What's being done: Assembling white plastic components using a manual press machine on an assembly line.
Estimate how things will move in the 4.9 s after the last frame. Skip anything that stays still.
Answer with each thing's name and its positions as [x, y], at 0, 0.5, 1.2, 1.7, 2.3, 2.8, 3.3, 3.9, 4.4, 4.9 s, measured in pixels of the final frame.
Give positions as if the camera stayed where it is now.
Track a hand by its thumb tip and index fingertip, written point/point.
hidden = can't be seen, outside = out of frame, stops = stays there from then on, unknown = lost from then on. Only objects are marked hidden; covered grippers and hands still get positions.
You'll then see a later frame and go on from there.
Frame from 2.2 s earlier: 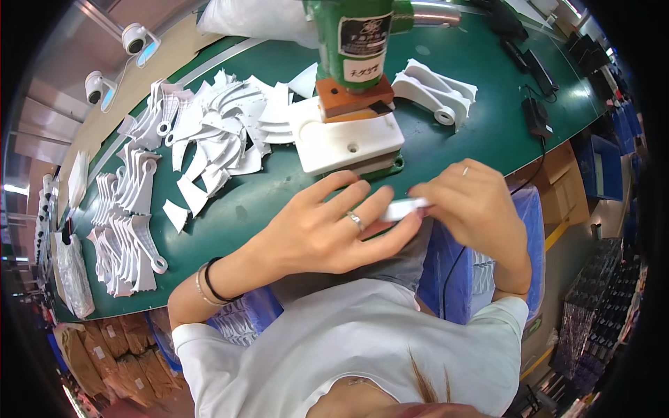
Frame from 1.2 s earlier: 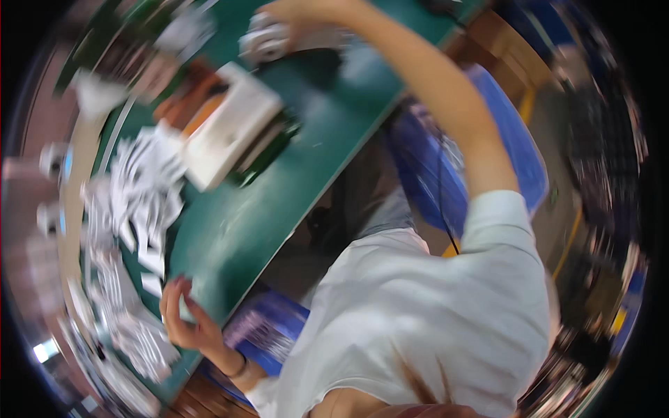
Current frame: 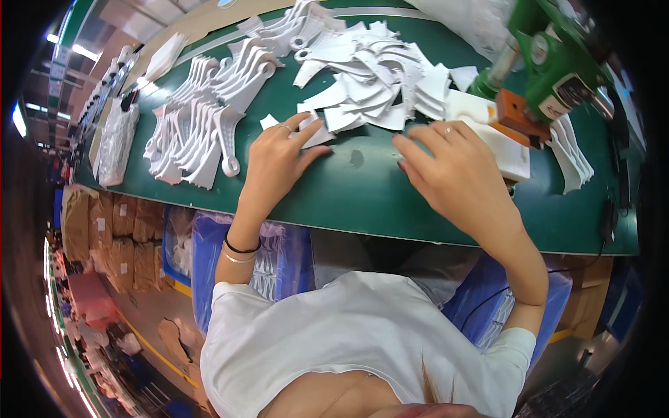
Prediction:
white ribbed bracket with ring end: [314, 26] [314, 26] [327, 24] [329, 37] [316, 34] [298, 40] [357, 146] [378, 153] [383, 160] [395, 166]
white curved cover plate: hidden [342, 111] [375, 118] [377, 115] [378, 116] [395, 115] [380, 165] [397, 175] [400, 183] [408, 195]
left hand: [320, 146]/[321, 121] [283, 55]/[273, 47] [325, 48]/[313, 39] [318, 47]/[307, 48] [311, 52]/[306, 42] [284, 52]/[287, 49] [339, 117]/[348, 143] [373, 141]/[371, 155] [379, 138]/[375, 157] [386, 141]/[384, 156]
right hand: [416, 166]/[412, 145] [340, 128]/[350, 117] [391, 141]/[387, 120] [406, 136]/[398, 115] [409, 137]/[398, 119] [426, 151]/[408, 114] [412, 194]/[391, 170] [423, 203]/[410, 176] [422, 209]/[415, 188] [424, 221]/[419, 204]

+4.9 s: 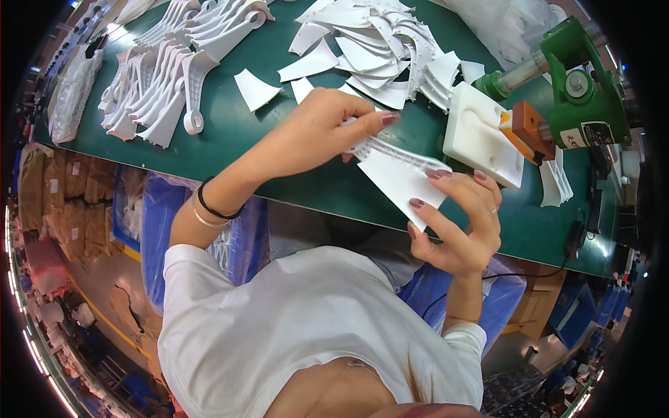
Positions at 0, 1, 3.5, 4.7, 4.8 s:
white ribbed bracket with ring end: [395, 153] [450, 186] [496, 143] [512, 158] [488, 133]
white curved cover plate: [402, 186] [465, 203] hidden hidden hidden
metal press lever: hidden hidden hidden [620, 172] [593, 126]
left hand: [388, 123]/[378, 137] [445, 182]/[428, 167] [481, 142]/[480, 121] [476, 135]/[483, 111] [467, 127]/[470, 104]
right hand: [415, 217]/[417, 200] [437, 218]/[508, 185] unknown

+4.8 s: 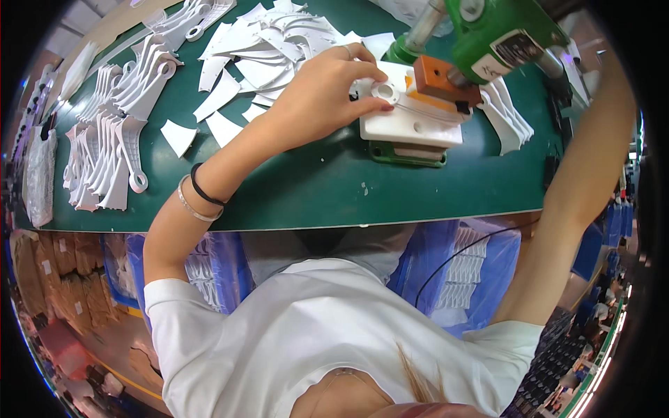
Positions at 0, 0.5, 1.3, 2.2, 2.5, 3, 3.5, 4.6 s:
white ribbed bracket with ring end: [416, 106] [426, 115] [443, 132] [496, 212] [495, 221] [484, 228] [499, 201] [501, 157]
white curved cover plate: hidden hidden [457, 138] [503, 215] [502, 221] [491, 226] [502, 214] [490, 158]
metal press lever: [554, 68] [575, 164] hidden hidden hidden hidden hidden hidden
left hand: [390, 106]/[390, 81] [397, 114]/[398, 83] [406, 134]/[408, 101] [439, 203]/[463, 196] [434, 228]/[465, 220] [449, 247]/[469, 233] [467, 205]/[504, 204] [351, 193]/[390, 190]
right hand: [603, 71]/[594, 67] [512, 354]/[523, 314] unknown

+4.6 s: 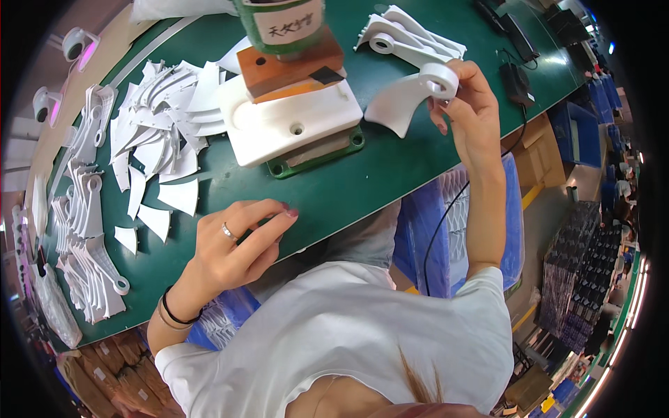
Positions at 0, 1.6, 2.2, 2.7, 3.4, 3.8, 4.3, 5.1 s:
stack of assembled white brackets: [413, 40] [413, 40] [414, 45] [419, 37] [390, 38] [565, 224] [447, 265] [430, 252]
white ribbed bracket with ring end: [410, 96] [471, 97] [427, 58] hidden hidden hidden hidden hidden
white curved cover plate: [397, 104] [454, 93] hidden hidden hidden hidden hidden hidden
left hand: [265, 229]/[289, 213] [264, 227]/[282, 207] [261, 224]/[276, 204] [279, 197]/[278, 187] [287, 237]/[295, 214] [331, 240]/[347, 210] [361, 193]/[375, 164] unknown
right hand: [444, 99]/[443, 78] [519, 129]/[526, 104] [413, 70]/[415, 51] [407, 41]/outside [395, 46]/[402, 10] [550, 229]/[573, 220] [440, 269]/[461, 261] [420, 255]/[442, 247]

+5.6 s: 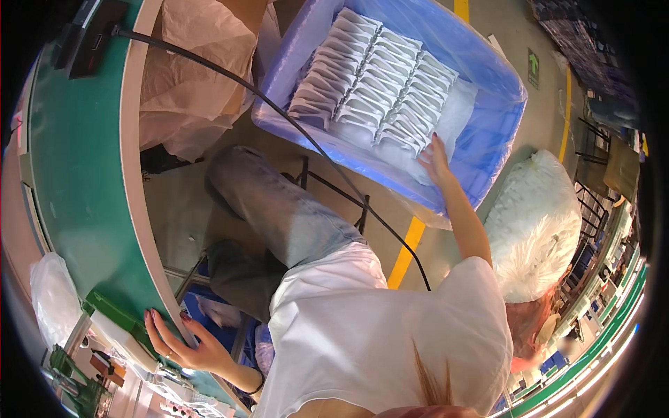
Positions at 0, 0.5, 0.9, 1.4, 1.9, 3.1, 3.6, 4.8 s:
stack of assembled white brackets: [406, 138] [408, 136] [410, 135] [410, 123] [409, 123] [403, 132] hidden hidden
white ribbed bracket with ring end: hidden hidden hidden hidden hidden hidden outside [152, 375]
left hand: [175, 318]/[152, 309] [176, 320]/[155, 310] [176, 319]/[154, 310] [179, 318]/[156, 310] [178, 318]/[156, 312] [184, 314]/[162, 308] [202, 381]/[185, 384] [159, 366]/[148, 370]

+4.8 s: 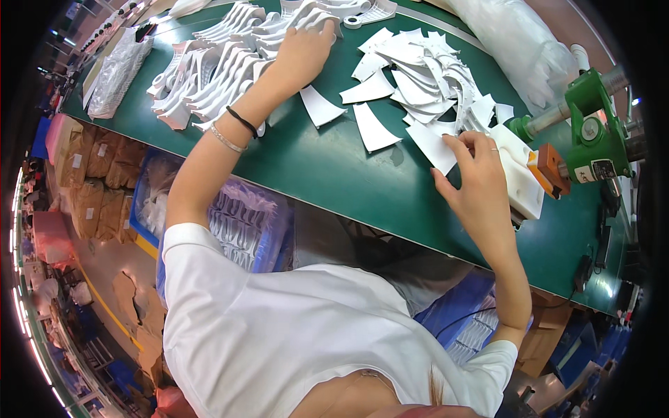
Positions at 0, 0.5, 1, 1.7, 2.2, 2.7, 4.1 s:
white ribbed bracket with ring end: [314, 26] [379, 157] [424, 186] [475, 196] [529, 197] [517, 170] [533, 176]
white curved cover plate: [434, 146] [403, 186] [417, 212] [467, 215] [531, 207] [522, 177] [535, 186]
left hand: [319, 49]/[327, 26] [344, 137]/[376, 93] [377, 156]/[397, 123] [422, 161]/[435, 172] [491, 201]/[517, 161] [498, 162]/[508, 140] [507, 167]/[513, 147]
right hand: [441, 171]/[450, 137] [400, 228]/[427, 182] [405, 237]/[427, 203] [435, 233]/[488, 190] [524, 225]/[552, 201] [586, 203]/[597, 182] unknown

